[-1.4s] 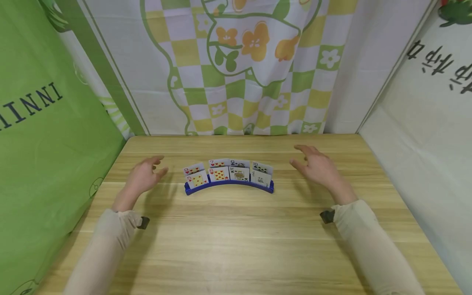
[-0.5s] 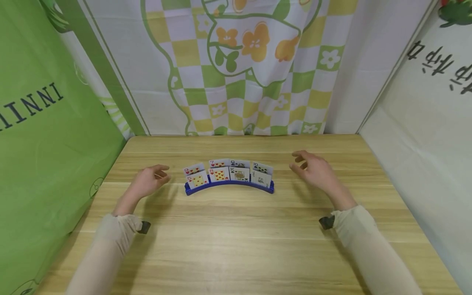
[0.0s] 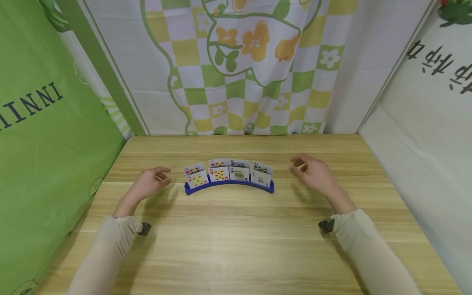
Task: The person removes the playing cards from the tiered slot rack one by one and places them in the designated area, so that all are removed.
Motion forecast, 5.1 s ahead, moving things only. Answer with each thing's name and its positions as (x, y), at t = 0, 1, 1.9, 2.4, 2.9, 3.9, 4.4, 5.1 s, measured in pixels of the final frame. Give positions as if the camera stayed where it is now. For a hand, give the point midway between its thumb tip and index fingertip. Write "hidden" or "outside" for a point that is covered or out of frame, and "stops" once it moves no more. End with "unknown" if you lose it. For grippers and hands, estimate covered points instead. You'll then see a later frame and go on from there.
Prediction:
left hand: (176, 174) (179, 181) (184, 185) (187, 187) (189, 187) stops
right hand: (293, 163) (289, 171) (285, 176) (281, 179) (278, 179) (275, 178) stops

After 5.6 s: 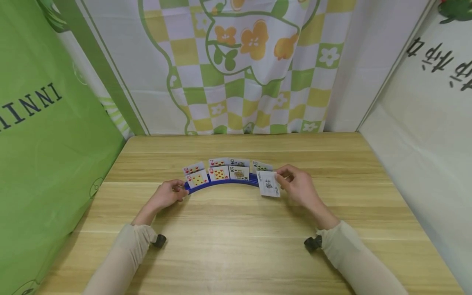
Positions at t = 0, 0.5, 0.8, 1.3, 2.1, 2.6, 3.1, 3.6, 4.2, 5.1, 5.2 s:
joker playing card: (268, 184) (273, 185) (277, 184) (286, 184) (290, 172) (290, 168) (289, 162) (288, 162) (286, 163) (283, 165) (283, 165)
right hand: (279, 175) (283, 174) (288, 174) (296, 171) (301, 162) (301, 156) (299, 151) (297, 151) (296, 152) (300, 156) (300, 156)

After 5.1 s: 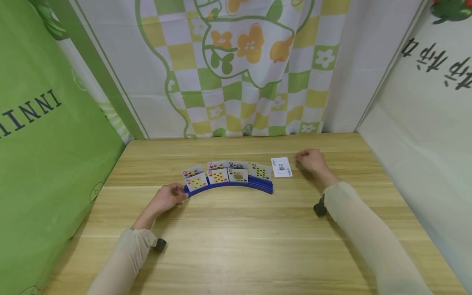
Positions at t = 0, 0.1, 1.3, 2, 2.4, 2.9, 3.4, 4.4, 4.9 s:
right hand: (299, 157) (299, 157) (296, 160) (292, 162) (290, 163) (285, 165) (283, 166) (277, 169) (274, 170)

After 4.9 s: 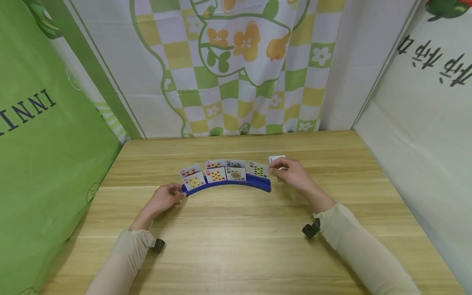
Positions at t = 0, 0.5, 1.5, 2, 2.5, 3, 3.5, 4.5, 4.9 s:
ten of spades card: (258, 170) (258, 170) (260, 167) (266, 165) (271, 164) (274, 163) (279, 162) (286, 159) (291, 159)
right hand: (272, 169) (270, 169) (273, 162) (278, 158) (281, 155) (284, 153) (288, 151) (296, 149) (300, 149)

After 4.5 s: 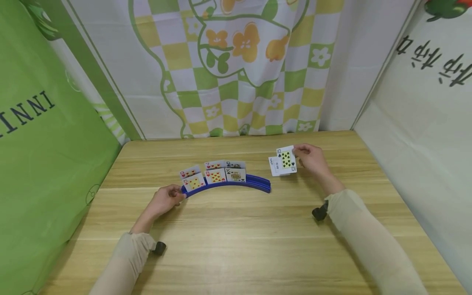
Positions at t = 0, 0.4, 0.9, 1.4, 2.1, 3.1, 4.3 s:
right hand: (296, 150) (299, 149) (302, 150) (303, 151) (307, 155) (301, 155) (284, 159)

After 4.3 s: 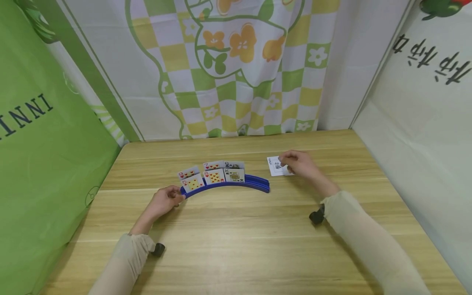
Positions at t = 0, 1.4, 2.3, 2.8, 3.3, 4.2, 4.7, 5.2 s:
right hand: (283, 159) (271, 164) (261, 169) (256, 171) (254, 172) (248, 172) stops

